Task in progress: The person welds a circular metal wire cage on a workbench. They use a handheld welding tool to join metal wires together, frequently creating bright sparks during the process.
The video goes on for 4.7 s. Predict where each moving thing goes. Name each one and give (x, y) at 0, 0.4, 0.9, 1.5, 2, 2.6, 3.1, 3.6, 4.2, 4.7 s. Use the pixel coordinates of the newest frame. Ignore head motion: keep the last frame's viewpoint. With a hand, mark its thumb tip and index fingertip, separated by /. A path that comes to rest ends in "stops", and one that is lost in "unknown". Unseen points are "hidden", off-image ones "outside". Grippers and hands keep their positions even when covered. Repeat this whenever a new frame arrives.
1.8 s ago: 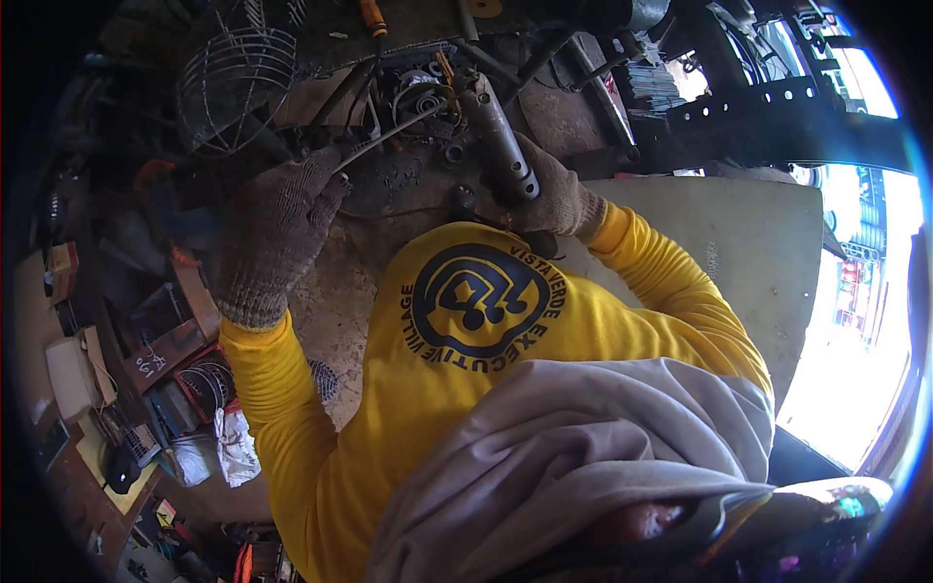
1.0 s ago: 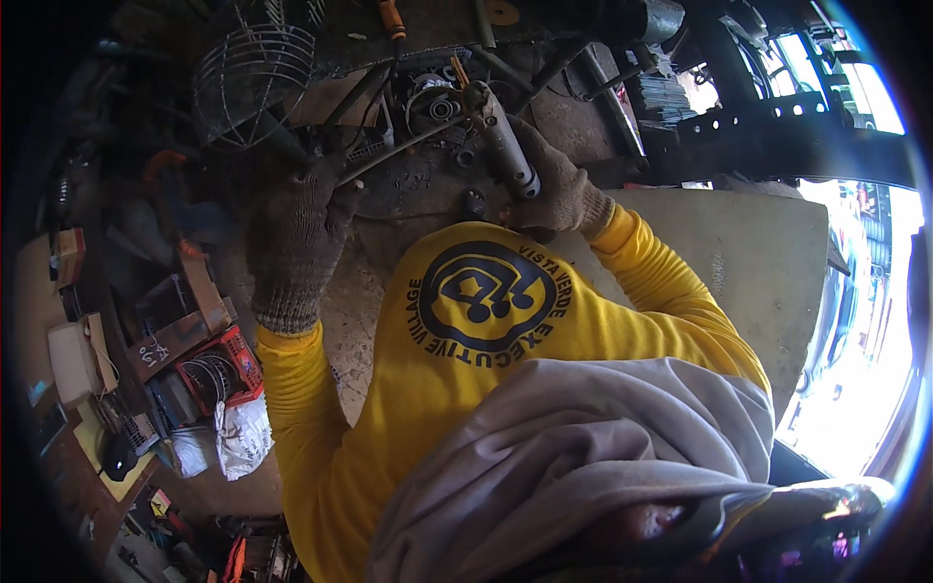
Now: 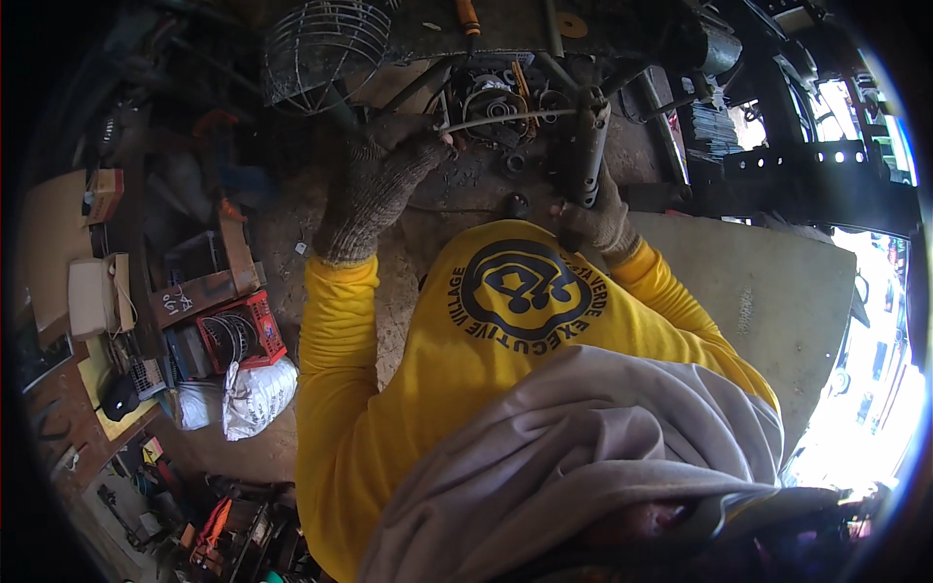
welding electrode holder: (586, 146) (590, 132) (629, 69) (617, 46) (620, 38) (579, 23) (555, 26) (521, 46) (525, 45) (560, 51)
long welding electrode: (510, 117) (528, 86) outside outside outside outside hidden hidden hidden hidden
short metal rod: hidden hidden hidden hidden (365, 2) (402, 110) (372, 87) (429, 48) (416, 55) (406, 51)
left hand: (429, 143)/(438, 127) (470, 99)/(464, 84) (433, 46)/(419, 36) (389, 37)/(374, 43) (387, 2)/(370, 10) (442, 154)/(438, 151) (360, 131)/(348, 113) (417, 79)/(412, 65) (407, 87)/(401, 73) (394, 94)/(386, 75)
right hand: (555, 209)/(563, 135) (545, 190)/(543, 183) (607, 89)/(586, 85) (579, 82)/(567, 76) (585, 68)/(567, 70) (541, 64)/(532, 57) (506, 71)/(500, 61) (475, 78)/(477, 67) (473, 70)/(483, 62) (486, 77)/(499, 74)

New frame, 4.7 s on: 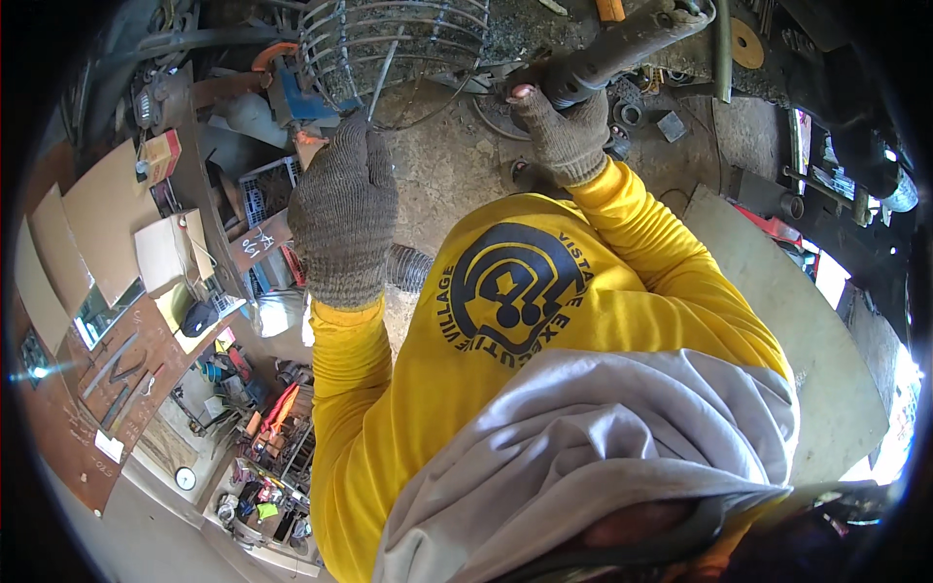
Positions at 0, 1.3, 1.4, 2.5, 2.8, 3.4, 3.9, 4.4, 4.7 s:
welding electrode holder: (624, 48) (713, 57) (712, 56) (718, 78) (732, 96) (687, 69) (658, 65) (650, 70) (642, 69)
long welding electrode: hidden outside outside outside outside outside outside (568, 2) (566, 5)
short metal rod: (385, 73) (349, 91) (349, 90) (333, 89) (333, 86) (312, 98) (311, 97) (302, 109) (301, 108)
left hand: (376, 140)/(363, 116) (346, 145)/(329, 142) (345, 144)/(329, 140) (324, 144)/(312, 134) (335, 136)/(321, 128) (303, 147)/(293, 140) (300, 150)/(285, 142) (295, 151)/(279, 143) (292, 155)/(278, 147)
right hand: (503, 93)/(529, 79) (653, 127)/(647, 83) (652, 126)/(643, 82) (695, 141)/(669, 97) (701, 154)/(683, 110) (662, 131)/(643, 97) (627, 129)/(615, 101) (614, 134)/(606, 105) (610, 134)/(605, 106)

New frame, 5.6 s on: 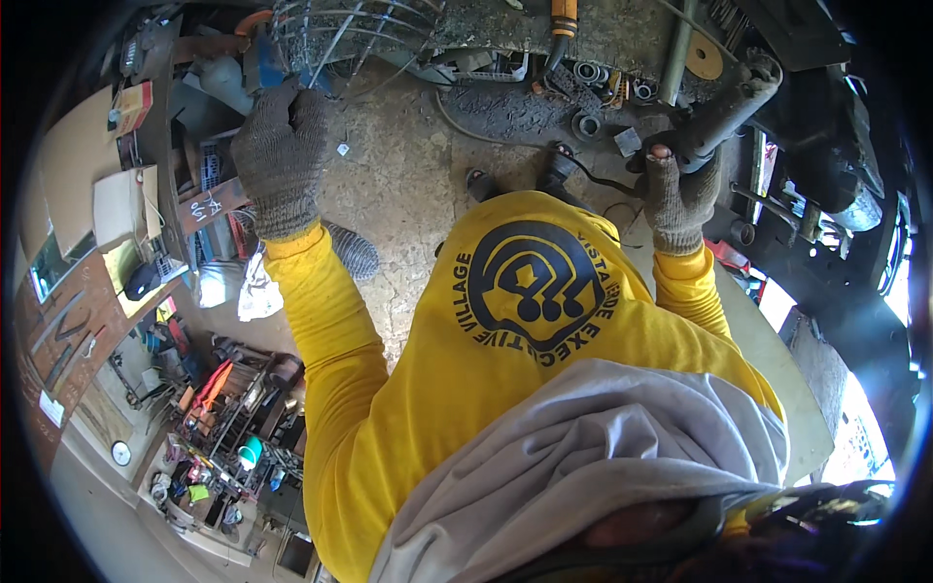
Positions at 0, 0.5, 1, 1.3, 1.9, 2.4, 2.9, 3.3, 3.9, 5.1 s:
welding electrode holder: (725, 114) (687, 63) (728, 124) (696, 120) (682, 109) (680, 101) (686, 103) (682, 99) (677, 97) (683, 118)
long welding electrode: (682, 16) (683, 17) (683, 19) (632, 26) (605, 22) (614, 18) (623, 17) (620, 18) (630, 23) (629, 37)
right hand: (655, 141)/(675, 120) (636, 113)/(660, 97) (662, 155)/(669, 130) (648, 172)/(640, 136) (632, 163)/(631, 131) (637, 155)/(630, 129) (642, 152)/(635, 125) (637, 150)/(632, 122) (634, 148)/(632, 119) (636, 165)/(635, 130)

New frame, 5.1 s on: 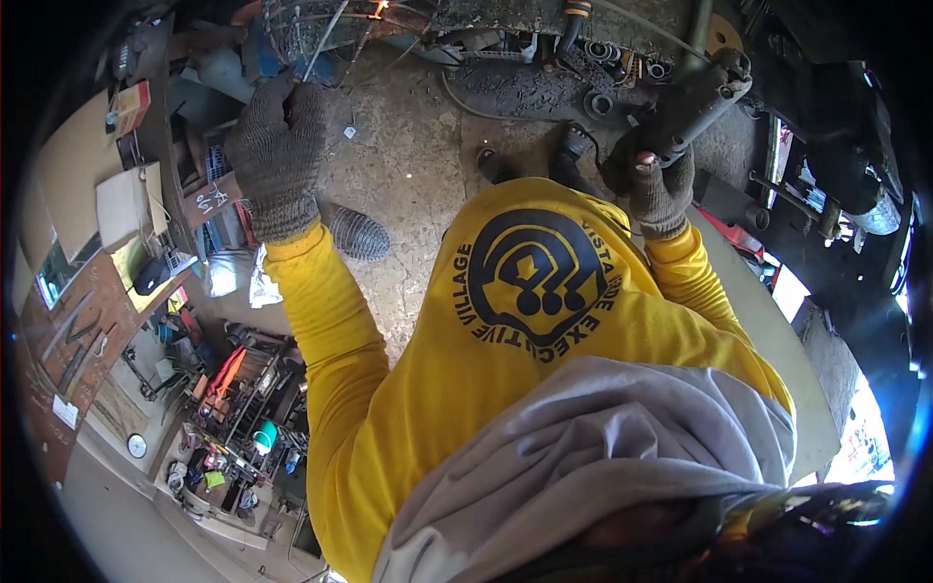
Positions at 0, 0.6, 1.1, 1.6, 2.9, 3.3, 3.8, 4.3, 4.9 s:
welding electrode holder: (695, 106) (685, 95) (687, 93) (677, 77) (688, 96) (685, 93) (677, 139) (699, 109) (684, 100)
long welding electrode: (636, 19) (624, 17) (627, 16) hidden (631, 17) (627, 14) (578, 61) (633, 18) (625, 21)
short metal rod: (325, 41) (323, 43) (325, 41) (325, 43) (325, 41) (326, 41) (314, 58) (327, 40) (324, 44)
right hand: (645, 158)/(644, 118) (627, 151)/(630, 118) (633, 149)/(636, 114) (650, 133)/(634, 108) (636, 149)/(638, 118) (635, 148)/(634, 114) (619, 168)/(625, 126) (647, 159)/(642, 126) (629, 152)/(632, 117)

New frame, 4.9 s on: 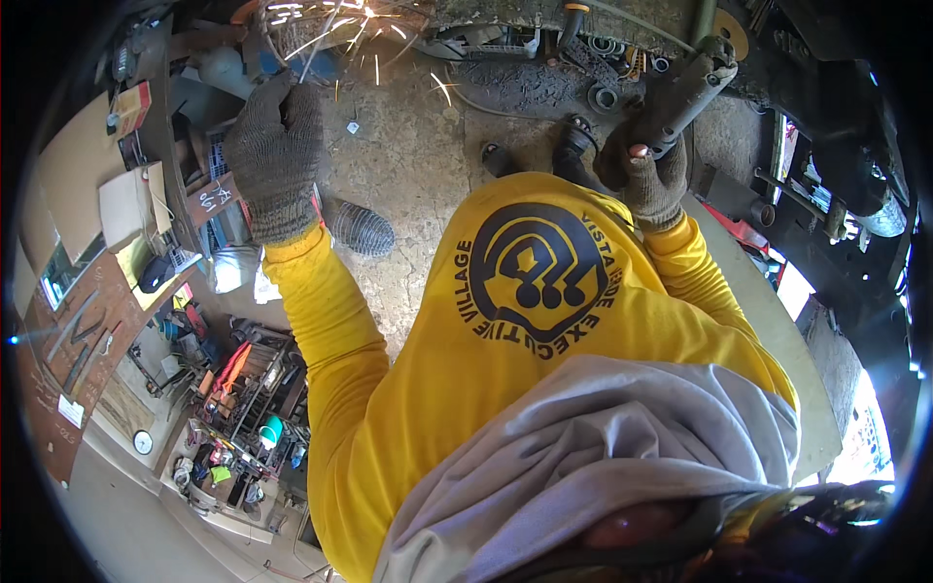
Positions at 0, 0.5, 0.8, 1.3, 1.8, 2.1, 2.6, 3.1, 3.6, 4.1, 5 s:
right hand: (629, 148)/(633, 112) (633, 144)/(627, 106) (630, 144)/(640, 111) (630, 145)/(633, 110) (648, 134)/(635, 104) (628, 140)/(632, 113) (635, 145)/(635, 111) (627, 145)/(633, 110) (629, 142)/(630, 110) (637, 152)/(640, 108) (637, 145)/(634, 104)

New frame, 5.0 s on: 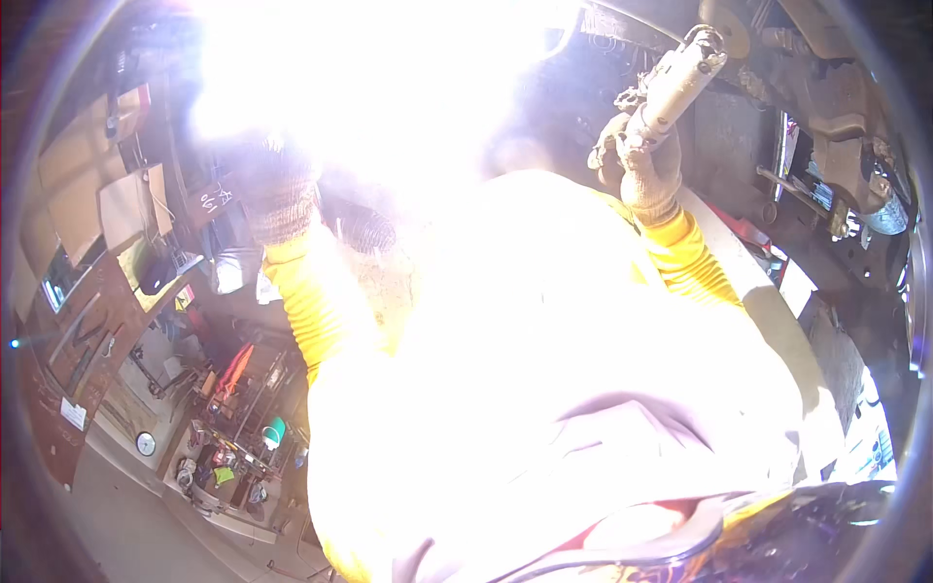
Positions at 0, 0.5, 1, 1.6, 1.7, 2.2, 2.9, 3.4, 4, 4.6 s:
welding electrode holder: (674, 85) (674, 89) (689, 94) (677, 93) (677, 93) (673, 77) (680, 67) (726, 146) (861, 227) (869, 274)
long welding electrode: (624, 13) (623, 14) (639, 14) (628, 13) (629, 12) (639, 7) outside (667, 17) hidden hidden
short metal rod: (316, 47) (319, 52) (326, 35) (326, 35) (327, 34) (326, 36) (334, 27) (329, 23) (327, 28) (388, 32)
left hand: (298, 94)/(285, 83) (305, 92)/(297, 81) (308, 81)/(297, 68) (310, 81)/(294, 66) (307, 83)/(296, 72) (311, 81)/(296, 67) (317, 77)/(299, 66) (314, 72)/(299, 63) (317, 56)/(303, 52) (372, 71)/(356, 72)
right hand: (631, 136)/(627, 96) (632, 142)/(625, 107) (642, 145)/(637, 106) (627, 141)/(630, 109) (633, 143)/(625, 109) (640, 128)/(624, 100) (660, 115)/(632, 103) (655, 181)/(660, 132) (818, 199)/(832, 182) (858, 249)/(862, 241)

